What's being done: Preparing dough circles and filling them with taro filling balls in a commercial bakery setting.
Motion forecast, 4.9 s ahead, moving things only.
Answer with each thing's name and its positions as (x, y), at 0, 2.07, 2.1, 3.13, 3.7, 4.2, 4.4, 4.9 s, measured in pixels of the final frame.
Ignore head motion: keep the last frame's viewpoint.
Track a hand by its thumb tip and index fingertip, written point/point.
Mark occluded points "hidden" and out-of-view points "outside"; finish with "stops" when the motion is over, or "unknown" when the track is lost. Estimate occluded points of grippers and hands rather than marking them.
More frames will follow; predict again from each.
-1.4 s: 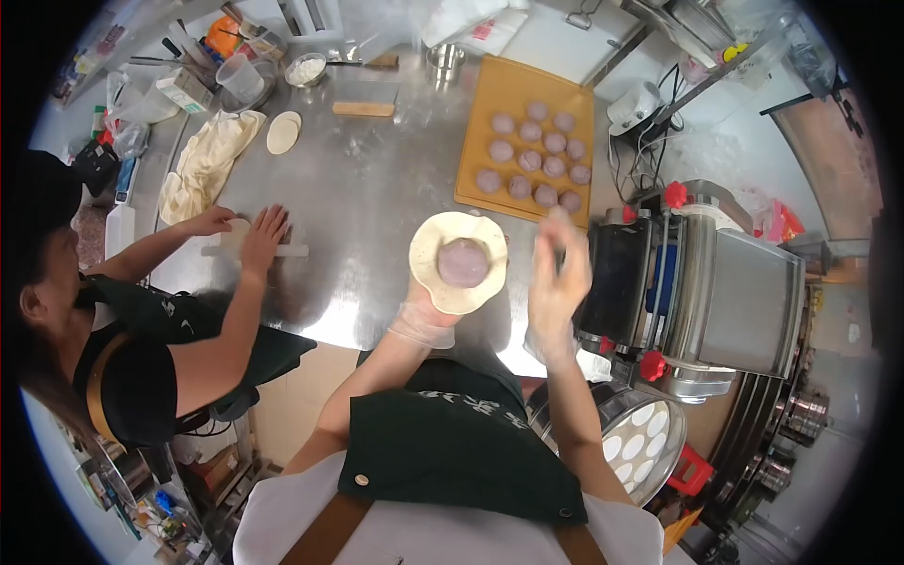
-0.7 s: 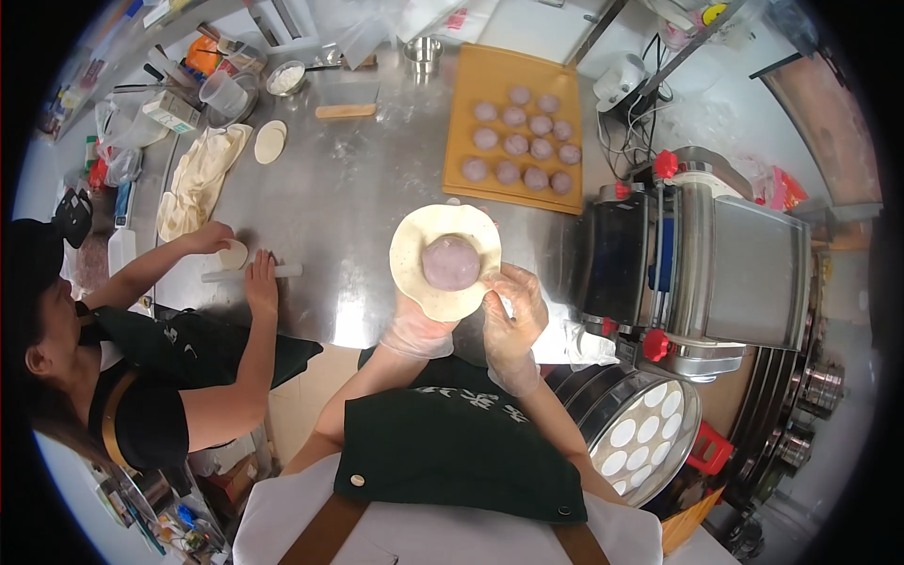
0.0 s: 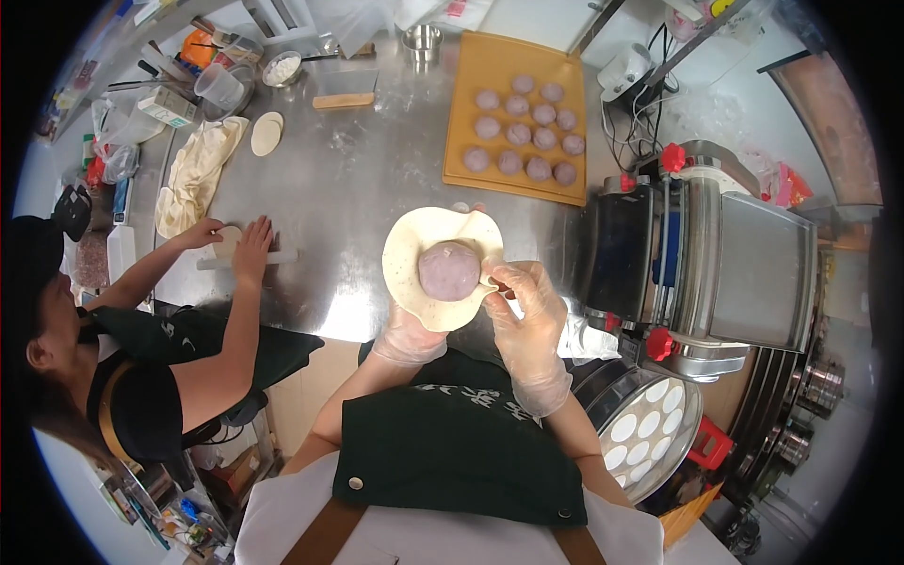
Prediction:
dough wrapper with purple taro filling: (444, 268) (462, 269) (462, 269) (461, 273) (462, 274) (469, 276) (468, 278) (471, 285)
left hand: (424, 238)/(457, 212) (483, 285)/(483, 250) (483, 285)/(483, 249) (483, 287)/(484, 251) (489, 287)/(489, 257) (489, 280)/(493, 267) (491, 277)/(500, 264) (486, 285)/(500, 263)
right hand: (487, 289)/(493, 268) (494, 307)/(499, 275) (495, 307)/(498, 273) (492, 304)/(503, 284) (489, 304)/(499, 276) (489, 302)/(505, 274) (490, 305)/(502, 281) (490, 305)/(500, 285)

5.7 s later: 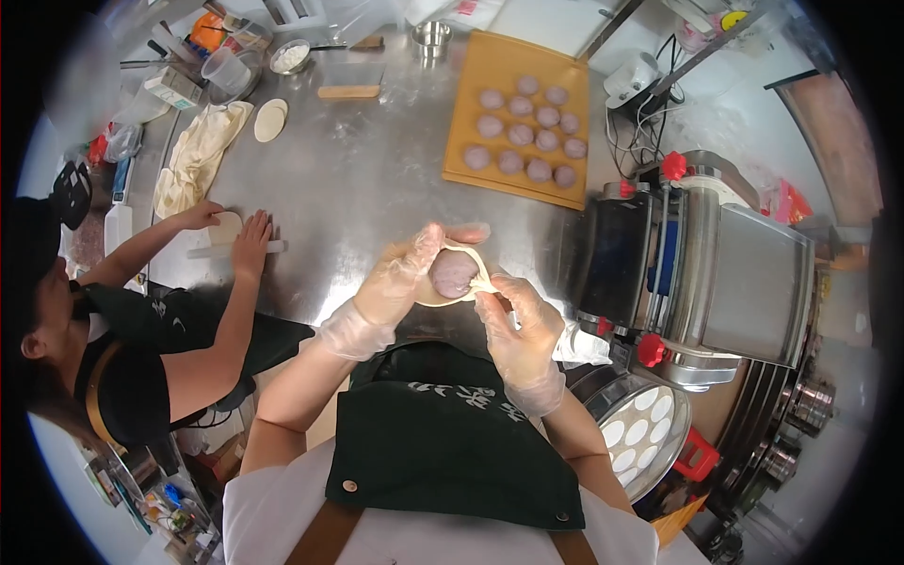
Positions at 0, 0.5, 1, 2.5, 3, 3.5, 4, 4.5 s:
dough wrapper with purple taro filling: (455, 274) (457, 274) (463, 283) (480, 276) (482, 267) (489, 276) (491, 270) (492, 279)
left hand: (460, 250)/(480, 236) (471, 276)/(484, 247) (479, 273)/(495, 258) (487, 273)/(510, 251) (493, 265)/(502, 232) (493, 281)/(515, 246) (495, 269)/(509, 228) (496, 284)/(516, 250)

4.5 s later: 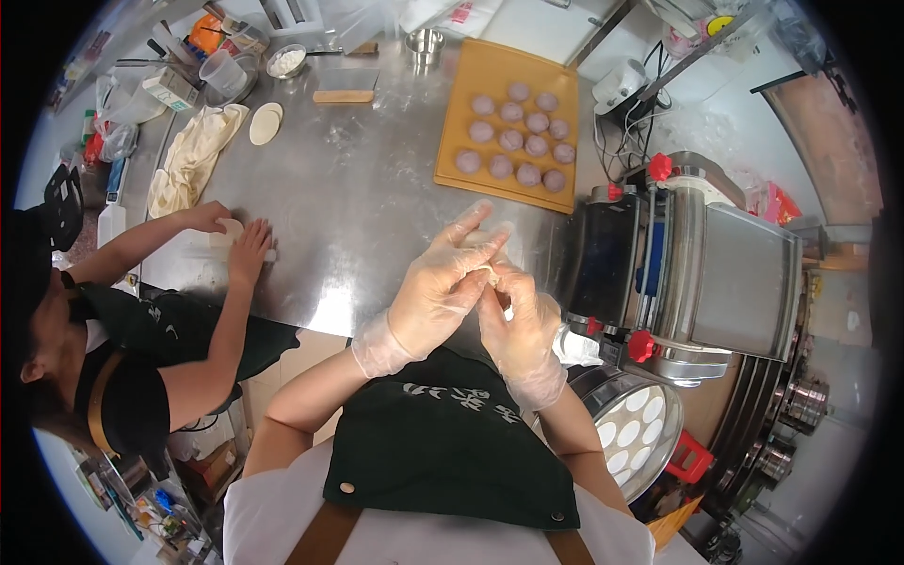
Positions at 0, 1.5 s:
left hand: (488, 281)/(507, 246) (473, 220)/(509, 260)
right hand: (484, 284)/(498, 274) (498, 308)/(491, 288)

